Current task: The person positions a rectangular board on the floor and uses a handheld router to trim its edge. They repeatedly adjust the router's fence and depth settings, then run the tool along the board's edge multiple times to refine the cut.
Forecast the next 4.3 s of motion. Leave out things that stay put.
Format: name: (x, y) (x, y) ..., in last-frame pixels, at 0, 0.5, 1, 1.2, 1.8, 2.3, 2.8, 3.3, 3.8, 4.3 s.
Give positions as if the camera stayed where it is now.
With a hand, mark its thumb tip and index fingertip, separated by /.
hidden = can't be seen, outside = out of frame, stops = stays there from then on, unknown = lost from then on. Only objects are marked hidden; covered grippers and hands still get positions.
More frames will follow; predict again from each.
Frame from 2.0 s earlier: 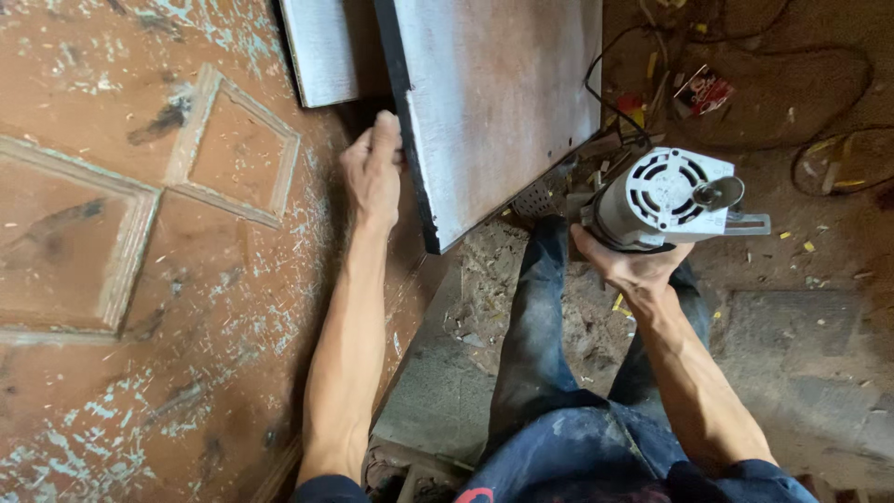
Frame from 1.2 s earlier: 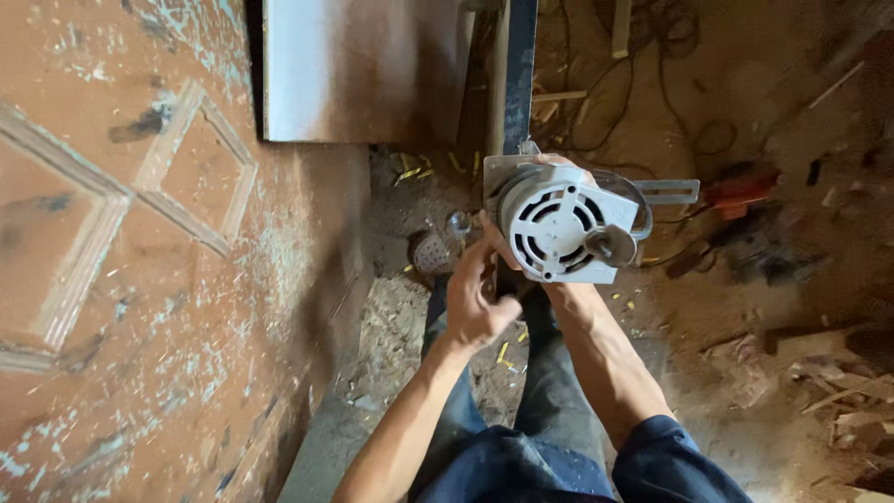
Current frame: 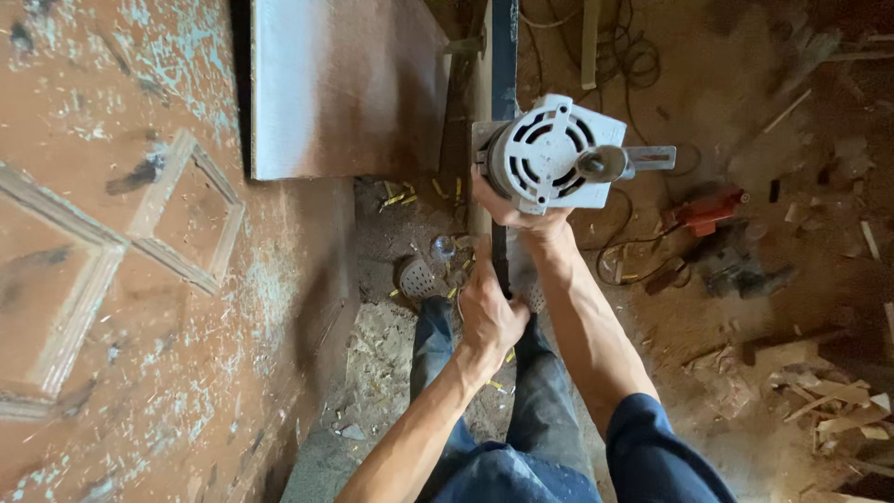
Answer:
handheld trim router with power cord: (548, 158) (597, 65) (665, 73) (674, 148) (633, 234) (629, 227) (624, 229) (635, 231) (618, 281) (677, 321)
rectangular board with dark edge: (496, 112) (494, 151) (498, 152) (503, 151) (505, 126) (485, 131) (474, 136) (467, 127) (450, 164) (450, 164)
left hand: (517, 288)/(477, 232) (516, 298)/(487, 248) (501, 308)/(472, 253) (494, 303)/(471, 249) (454, 263)/(432, 233) (429, 257)/(401, 228) (411, 247)/(379, 219) (389, 213)/(332, 194) (608, 238)/(588, 215) (709, 261)/(678, 255)
right hand: (493, 165)/(480, 159) (509, 96)/(575, 81) (561, 95)/(641, 56) (577, 166)/(643, 136) (570, 251)/(605, 225) (569, 253)/(599, 223) (571, 255)/(606, 224) (591, 252)/(603, 237) (592, 332)/(614, 270) (658, 399)/(690, 316)

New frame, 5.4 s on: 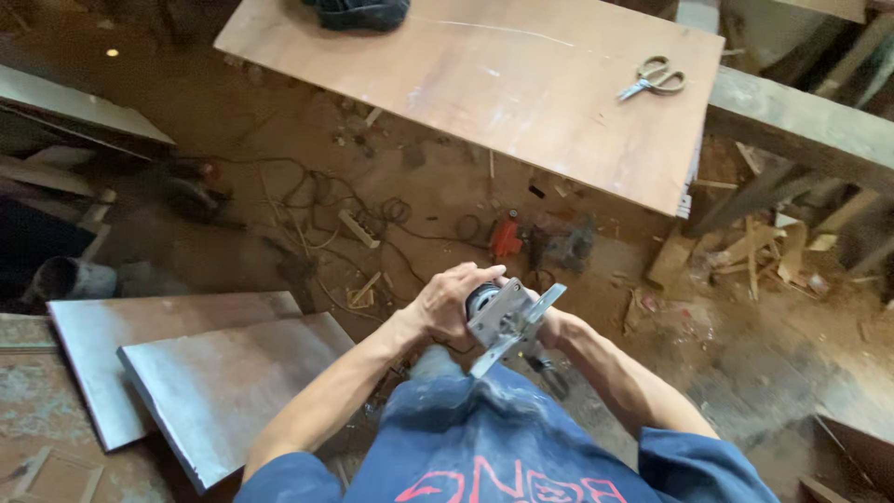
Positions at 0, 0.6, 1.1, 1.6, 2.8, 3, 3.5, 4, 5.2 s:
handheld trim router with power cord: (500, 313) (468, 177) (509, 90) (556, 20) (595, 57) stops
white power strip: (359, 229) (359, 229) (359, 229) (359, 229) (359, 229) (359, 229) (359, 229) (359, 229) (393, 180)
left hand: (485, 324)/(503, 265) (503, 196)/(482, 181) (445, 122)/(473, 134) (502, 230)/(477, 195) (450, 166)/(452, 182) (485, 169)/(493, 187) (502, 161)/(505, 163) (405, 178)/(423, 193) (351, 217)/(387, 238)
right hand: (506, 284)/(481, 296) (500, 240)/(509, 188) (513, 129)/(503, 132) (559, 35)/(539, 45) (603, 56)/(614, 66) (636, 75)/(637, 92) (473, 228)/(479, 213) (440, 172)/(429, 186) (397, 214)/(397, 221)

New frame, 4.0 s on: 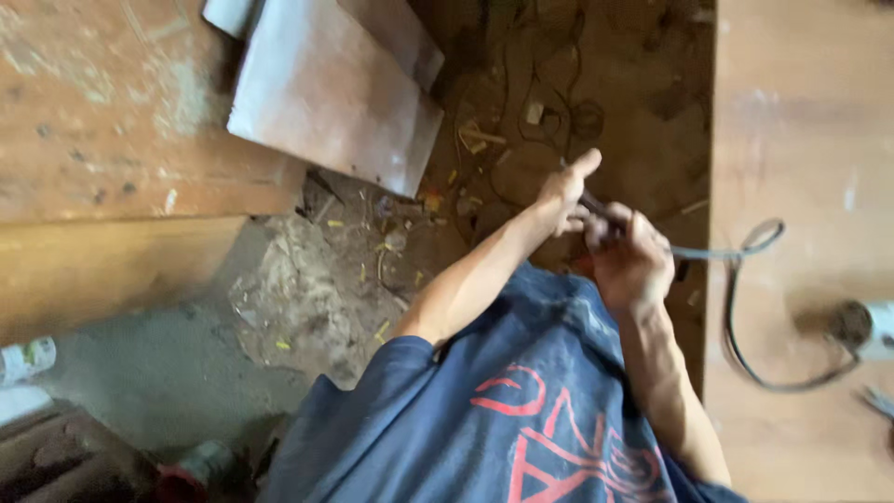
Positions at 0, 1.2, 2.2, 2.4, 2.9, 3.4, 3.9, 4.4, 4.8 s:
white power strip: (535, 112) (576, 92) (534, 101) (536, 109) (503, 104) (644, 183) hidden hidden hidden
left hand: (593, 160)/(586, 182) (505, 126)/(505, 167) (489, 141)/(505, 133) (484, 135)/(503, 133) (491, 106)/(485, 107) (640, 216)/(636, 197) (648, 326)/(721, 359) (682, 378)/(735, 419) (702, 403)/(726, 426)
right hand: (643, 218)/(615, 212) (567, 213)/(556, 212) (484, 162)/(499, 169) (491, 160)/(495, 164) (735, 222)/(717, 222) (830, 356)/(831, 358) (773, 398)/(744, 350) (772, 429)/(742, 371) (715, 389)/(688, 355)

